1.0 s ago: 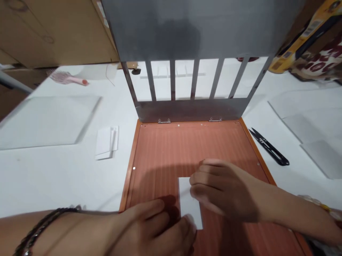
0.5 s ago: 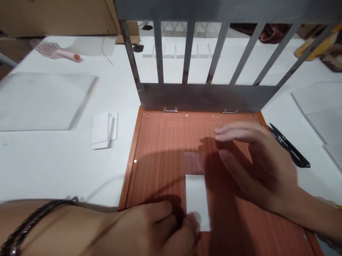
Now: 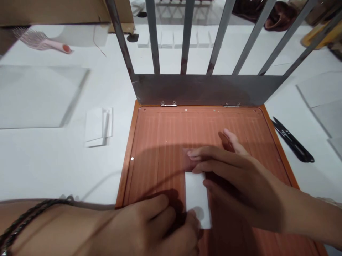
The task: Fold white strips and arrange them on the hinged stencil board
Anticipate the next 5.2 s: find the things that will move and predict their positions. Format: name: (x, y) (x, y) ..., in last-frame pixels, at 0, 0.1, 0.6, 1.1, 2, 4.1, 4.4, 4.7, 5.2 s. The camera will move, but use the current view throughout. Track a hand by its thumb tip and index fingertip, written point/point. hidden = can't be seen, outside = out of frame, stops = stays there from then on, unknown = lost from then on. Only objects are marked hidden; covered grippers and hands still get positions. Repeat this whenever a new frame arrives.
left hand: (185, 246)/(193, 235) (185, 245)/(196, 234) (190, 238)/(197, 226) (195, 237)/(199, 214) (201, 255)/(203, 208) (184, 243)/(196, 213) (188, 240)/(195, 209) (192, 236)/(198, 209) (196, 242)/(199, 194)
right hand: (210, 177)/(194, 176) (212, 178)/(195, 176) (210, 180)/(194, 174) (211, 180)/(195, 174) (209, 187)/(201, 190) (216, 206)/(213, 214) (220, 206)/(213, 214) (220, 206)/(215, 215) (218, 208)/(230, 223)

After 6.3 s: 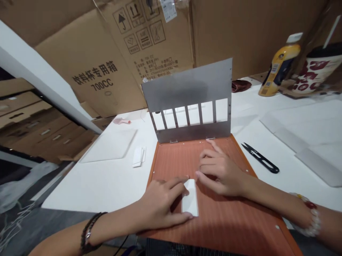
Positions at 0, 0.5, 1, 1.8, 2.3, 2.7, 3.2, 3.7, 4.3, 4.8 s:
folded white strip: (190, 198) (170, 176) hidden hidden hidden hidden hidden hidden hidden hidden
small stack of folded white strips: (139, 156) (139, 156) (144, 153) (154, 147) (185, 155) (187, 163) (187, 160) stops
left hand: (190, 218)/(186, 196) (170, 191)/(158, 170) unknown
right hand: (199, 171)/(207, 182) (201, 173)/(211, 184) (197, 177)/(207, 186) (195, 168)/(202, 175) (194, 160)/(199, 163) (195, 166)/(196, 162) (194, 165)/(192, 163) (196, 164)/(199, 165) (195, 163)/(194, 162) (194, 163)/(194, 164)

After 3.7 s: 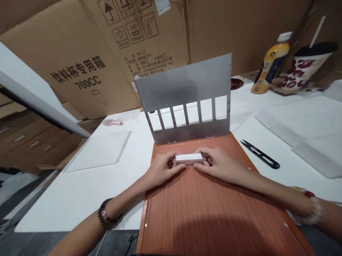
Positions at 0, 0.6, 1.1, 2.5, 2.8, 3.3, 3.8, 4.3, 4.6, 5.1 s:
small stack of folded white strips: (189, 159) (190, 159) (190, 161) (189, 163) (189, 163) (186, 159) (129, 129) (124, 124) (130, 126) (138, 127)
hinged slotted metal stencil plate: (186, 100) (186, 100) (186, 100) (186, 100) (186, 100) (186, 100) (181, 108) (183, 119) (204, 169) (202, 174)
left hand: (185, 165)/(180, 165) (184, 163)/(183, 164) (183, 165)/(179, 169) (183, 168)/(180, 171) (183, 168)/(180, 172) (180, 160)/(180, 160) (122, 128)/(127, 128) (118, 126)/(124, 125) (123, 127)/(128, 126) (134, 129)/(137, 127)
right hand: (198, 165)/(201, 165) (197, 163)/(196, 162) (197, 164)/(196, 165) (197, 167)/(195, 167) (197, 168)/(195, 167) (190, 163)/(191, 164) (156, 66)/(159, 57) (162, 127)/(180, 131) (190, 223)/(190, 201) (191, 241)/(188, 222)

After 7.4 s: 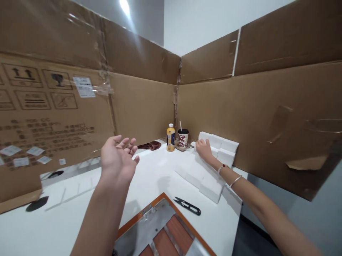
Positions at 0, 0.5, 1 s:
left hand: (122, 137)/(127, 140) (98, 137)/(105, 140) (83, 136)/(92, 140)

